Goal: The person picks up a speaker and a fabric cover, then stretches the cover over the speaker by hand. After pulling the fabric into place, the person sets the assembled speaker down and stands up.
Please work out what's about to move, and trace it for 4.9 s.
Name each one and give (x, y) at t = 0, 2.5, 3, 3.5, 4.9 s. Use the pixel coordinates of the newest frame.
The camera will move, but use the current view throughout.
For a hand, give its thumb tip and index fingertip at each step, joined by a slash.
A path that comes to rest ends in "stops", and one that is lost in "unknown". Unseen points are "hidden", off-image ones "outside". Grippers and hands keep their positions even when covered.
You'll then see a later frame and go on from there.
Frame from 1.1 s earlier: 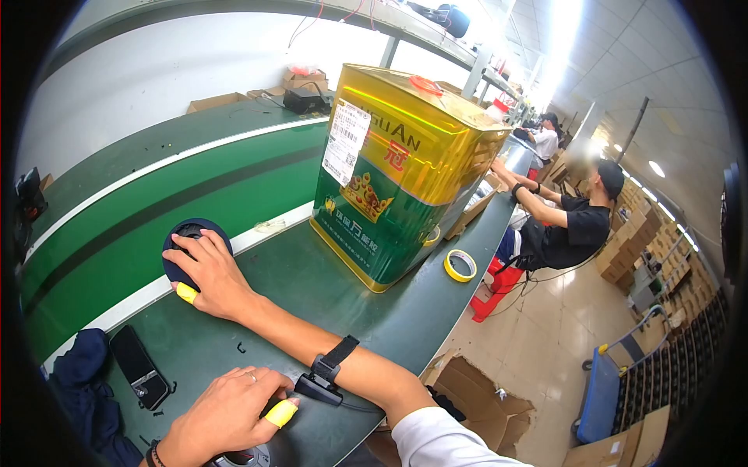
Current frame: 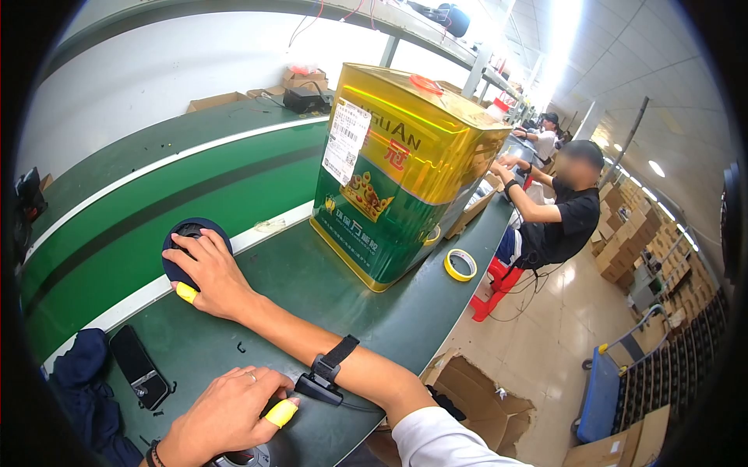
round speaker with navy fabric covering: (196, 250) (196, 249) (197, 249) hidden (210, 218)

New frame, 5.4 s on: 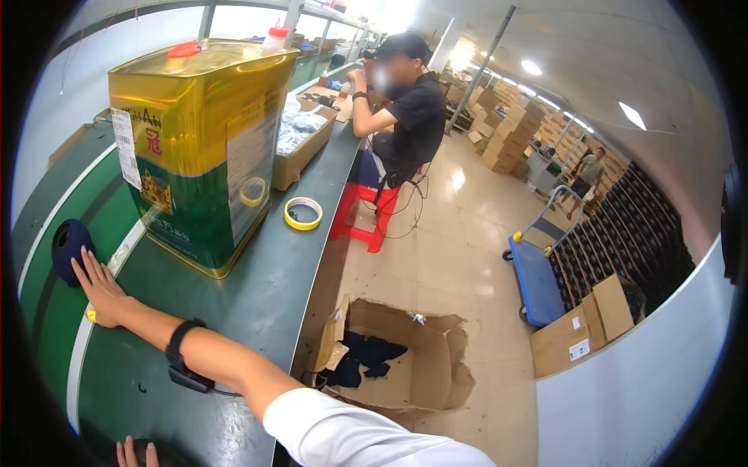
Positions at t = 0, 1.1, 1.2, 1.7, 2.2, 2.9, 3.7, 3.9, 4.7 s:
round black plastic speaker: (145, 455) outside outside outside stops
right hand: (93, 316)/(78, 256) outside/(155, 434) outside/(159, 440) unknown

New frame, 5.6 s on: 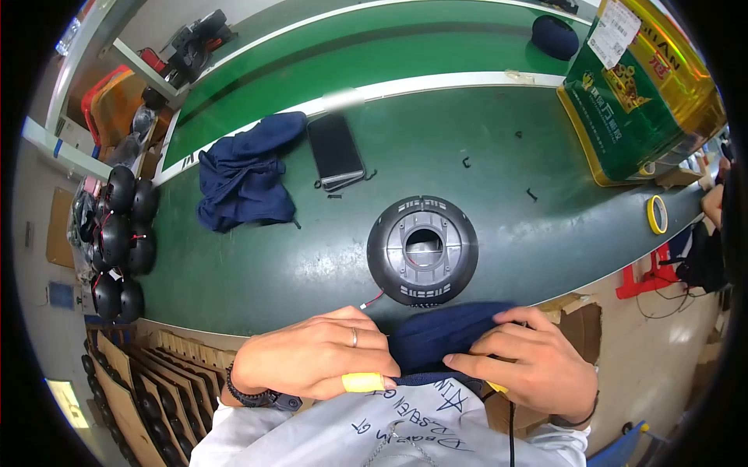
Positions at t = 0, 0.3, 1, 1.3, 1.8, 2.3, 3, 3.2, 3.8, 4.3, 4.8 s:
round black plastic speaker: (422, 251) (422, 251) (422, 251) (423, 248) (429, 316) stops
navy fabric cover: (444, 339) (441, 388) (434, 384) (436, 321) (433, 387) (424, 412) (425, 381) (428, 380) (421, 393) stops
left hand: (387, 393)/(394, 379) (402, 390)/(405, 377) (368, 408)/(377, 396) (384, 339)/(400, 326) (382, 409)/(401, 391) (363, 436)/(371, 426) (381, 381)/(388, 369) (386, 387)/(388, 373) (381, 397)/(385, 387) (366, 397)/(388, 388) (378, 396)/(384, 384)
right hand: (486, 376)/(453, 361) (464, 393)/(453, 350) (501, 400)/(494, 382) (486, 359)/(493, 332) (473, 418)/(478, 398) (483, 453)/(483, 441) (459, 388)/(456, 371) (468, 386)/(463, 366) (465, 393)/(450, 376) (462, 413)/(447, 400) (468, 406)/(455, 394)

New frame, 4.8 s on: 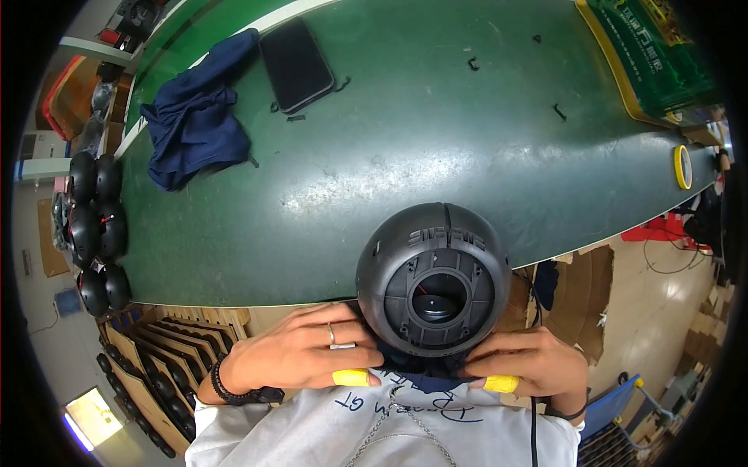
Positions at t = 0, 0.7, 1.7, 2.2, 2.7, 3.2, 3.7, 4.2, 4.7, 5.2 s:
round black plastic speaker: (434, 280) (434, 280) (427, 286) (462, 277) (471, 244) (476, 234) (479, 241) (484, 245) (490, 233) (480, 221)
navy fabric cover: (423, 372) (413, 364) (432, 367) (451, 349) (465, 313) (464, 308) (460, 323) (496, 318) (474, 299) (481, 275)
left hand: (372, 379)/(379, 366) (362, 372)/(371, 357) (342, 332)/(328, 311) (381, 306)/(363, 298) (398, 274)/(380, 252) (413, 270)/(395, 252) (411, 305)/(374, 291) (365, 305)/(371, 261) (418, 248)/(404, 235) (410, 238)/(397, 229)
right hand: (483, 385)/(468, 372) (469, 385)/(466, 371) (484, 357)/(505, 349) (506, 334)/(524, 322) (533, 306)/(547, 303) (505, 330)/(537, 297) (511, 329)/(534, 300) (525, 309)/(534, 299) (516, 323)/(525, 285) (545, 248)/(553, 243)

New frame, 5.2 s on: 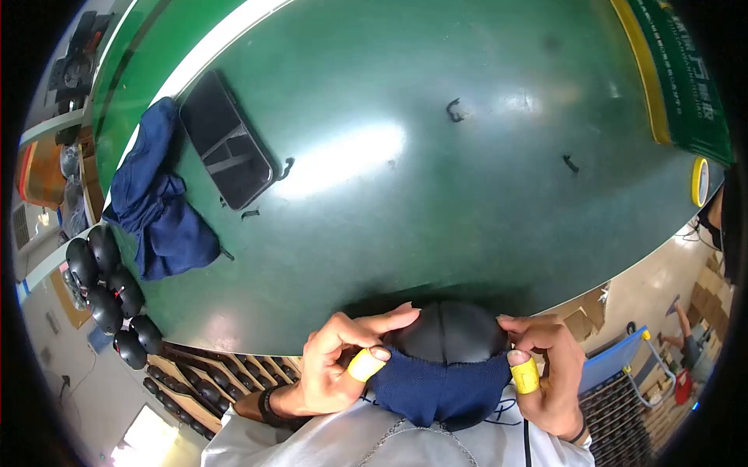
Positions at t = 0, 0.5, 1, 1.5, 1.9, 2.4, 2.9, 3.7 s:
round black plastic speaker: (445, 344) (442, 365) (448, 373) (432, 360) (423, 352) (414, 344) (367, 375) (324, 341)
navy fabric cover: (442, 388) (443, 369) (441, 307) (449, 371) (481, 395) (547, 372) (612, 430) (634, 220)
left hand: (384, 348)/(371, 341) (386, 325)/(374, 322) (388, 308)/(383, 295) (449, 375)/(453, 328) (423, 403)/(438, 390) (412, 349)/(425, 337) (364, 373)/(372, 370) (316, 343)/(306, 329)
right hand: (513, 349)/(522, 346) (510, 317)/(516, 310) (530, 292)/(528, 287) (470, 355)/(497, 334) (551, 345)/(557, 330) (587, 359)/(588, 354) (620, 425)/(670, 403) (585, 277)/(619, 250)

